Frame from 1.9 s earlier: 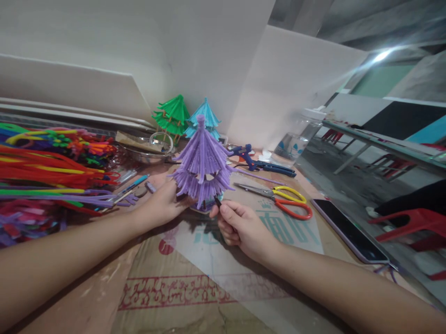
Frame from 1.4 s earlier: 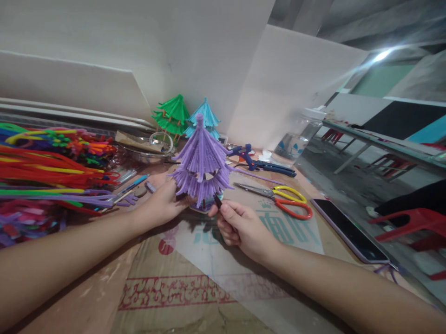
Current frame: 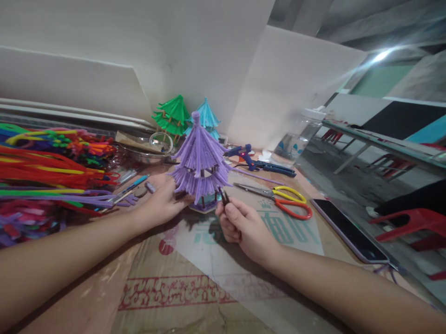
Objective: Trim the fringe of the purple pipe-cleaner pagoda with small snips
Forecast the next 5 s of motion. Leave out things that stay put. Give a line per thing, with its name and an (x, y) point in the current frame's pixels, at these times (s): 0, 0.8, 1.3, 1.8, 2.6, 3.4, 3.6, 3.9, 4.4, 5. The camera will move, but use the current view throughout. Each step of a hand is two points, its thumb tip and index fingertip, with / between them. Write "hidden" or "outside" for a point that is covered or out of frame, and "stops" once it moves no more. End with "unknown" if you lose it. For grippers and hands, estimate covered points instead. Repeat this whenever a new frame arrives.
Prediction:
small black snips: (224, 198) (226, 205) (220, 200) (218, 202) (218, 204) (219, 200) (219, 201) (217, 204) (218, 202) (236, 198)
right hand: (223, 204)/(219, 215) (220, 209)/(215, 225) (223, 200)/(214, 215) (221, 202)/(213, 218) (218, 203)/(213, 218) (220, 201)/(214, 216) (220, 201)/(215, 215) (217, 203)/(213, 217) (219, 203)/(213, 216) (220, 204)/(223, 212)

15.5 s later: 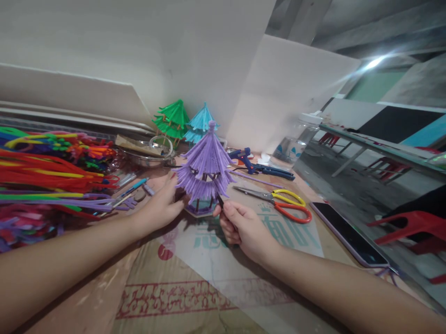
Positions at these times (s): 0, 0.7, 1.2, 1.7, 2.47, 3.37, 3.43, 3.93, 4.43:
small black snips: (221, 201) (220, 201) (224, 199) (223, 200) (224, 199) (226, 199) (227, 198) (221, 206) (218, 210)
left hand: (192, 195)/(198, 182) (195, 190)/(195, 185) (194, 194)/(194, 184) (194, 194)/(194, 185) (192, 193)/(191, 190) (185, 199)/(186, 190) (190, 199)/(188, 188) (200, 199)/(190, 183) (202, 202)/(195, 188)
right hand: (221, 203)/(217, 215) (221, 203)/(217, 216) (225, 200)/(218, 212) (224, 201)/(217, 213) (225, 201)/(217, 213) (229, 204)/(220, 215) (229, 204)/(219, 211) (210, 219)/(204, 201) (206, 222)/(197, 214)

